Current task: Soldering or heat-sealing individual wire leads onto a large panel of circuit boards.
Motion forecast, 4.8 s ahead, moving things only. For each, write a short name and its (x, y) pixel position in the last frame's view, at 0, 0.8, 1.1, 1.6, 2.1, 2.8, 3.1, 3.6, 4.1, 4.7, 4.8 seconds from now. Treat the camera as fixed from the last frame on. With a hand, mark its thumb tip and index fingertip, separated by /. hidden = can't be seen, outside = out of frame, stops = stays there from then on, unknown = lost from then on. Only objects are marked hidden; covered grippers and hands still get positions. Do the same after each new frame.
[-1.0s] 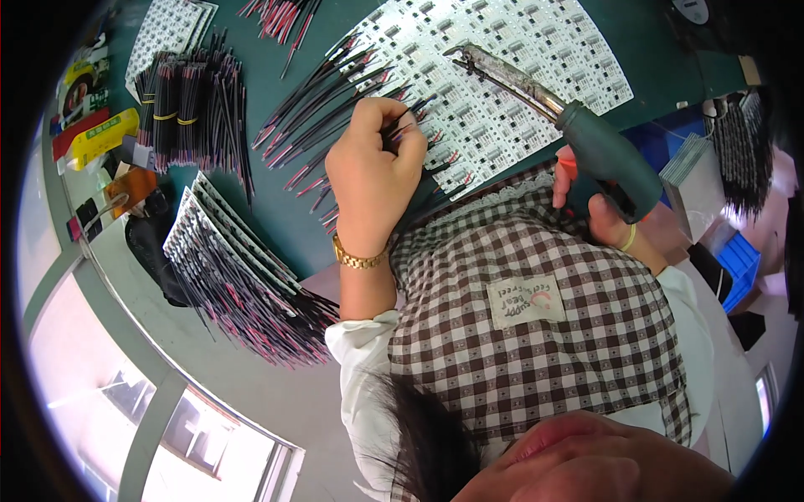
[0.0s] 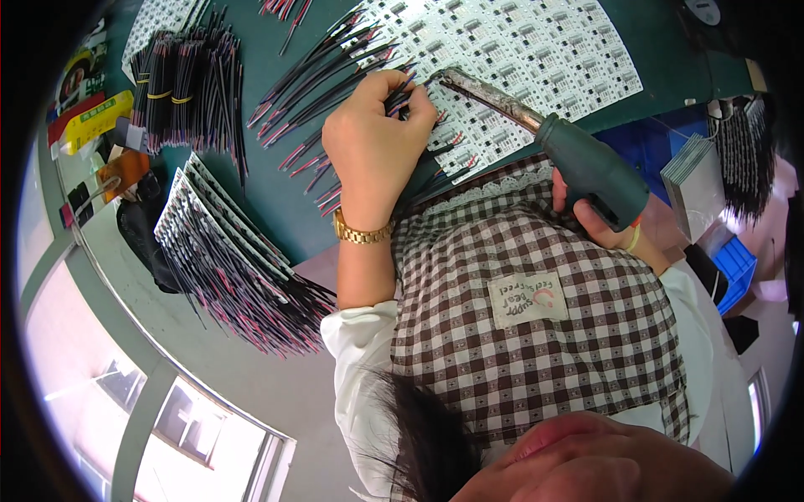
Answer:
dark green soldering gun: (568, 151) (576, 146) (570, 154) (563, 159) (573, 159) (592, 145) (595, 151) (590, 159) (579, 158) (608, 164) (617, 164)
black wire lead: (404, 93) (393, 86) (399, 87) (402, 88) (395, 86) (347, 114) (347, 114) (347, 114) (347, 114) hidden hidden
black wire lead: hidden hidden hidden hidden hidden hidden (397, 151) (421, 116) (426, 112) (421, 121) (428, 116)
left hand: (419, 92)/(405, 90) (414, 93)/(403, 84) (417, 94)/(408, 83) (421, 97)/(411, 87) (415, 96)/(402, 85) (224, 142)/(230, 114) (405, 136)/(393, 138) (430, 115)/(423, 117) stops
right hand: (563, 214)/(550, 169) (578, 213)/(554, 183) (559, 214)/(554, 184) (560, 229)/(554, 189) (562, 219)/(561, 204) (589, 203)/(565, 145) (590, 213)/(563, 148) (593, 226)/(568, 172) (579, 225)/(565, 181) (591, 234)/(568, 171) (601, 234)/(574, 170)

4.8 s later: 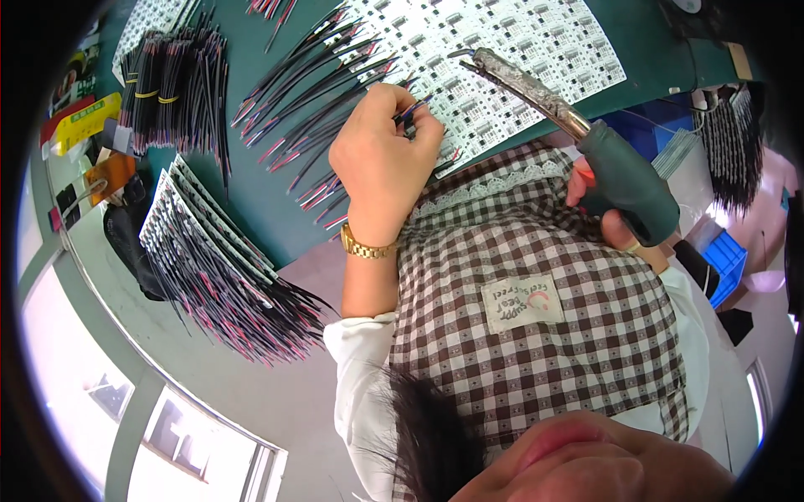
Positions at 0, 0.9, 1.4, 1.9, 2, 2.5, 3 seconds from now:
dark green soldering gun: (607, 153) (575, 159) (601, 153) (612, 148) (614, 157) (610, 174) (582, 174)
black wire lead: (408, 113) (403, 107) (375, 126) stops
black wire lead: hidden hidden hidden (453, 130) (446, 135) (438, 129) (431, 136)
left hand: (413, 114)/(403, 112) (422, 108)/(410, 104) (402, 110)/(401, 96) (441, 140)/(443, 128) (439, 139)/(447, 127) (445, 126)/(439, 119) (438, 134)/(435, 127)
right hand: (595, 226)/(563, 164) (577, 217)/(566, 176) (581, 208)/(578, 189) (616, 212)/(580, 157) (623, 226)/(581, 161) (616, 236)/(585, 178) (577, 225)/(575, 216)

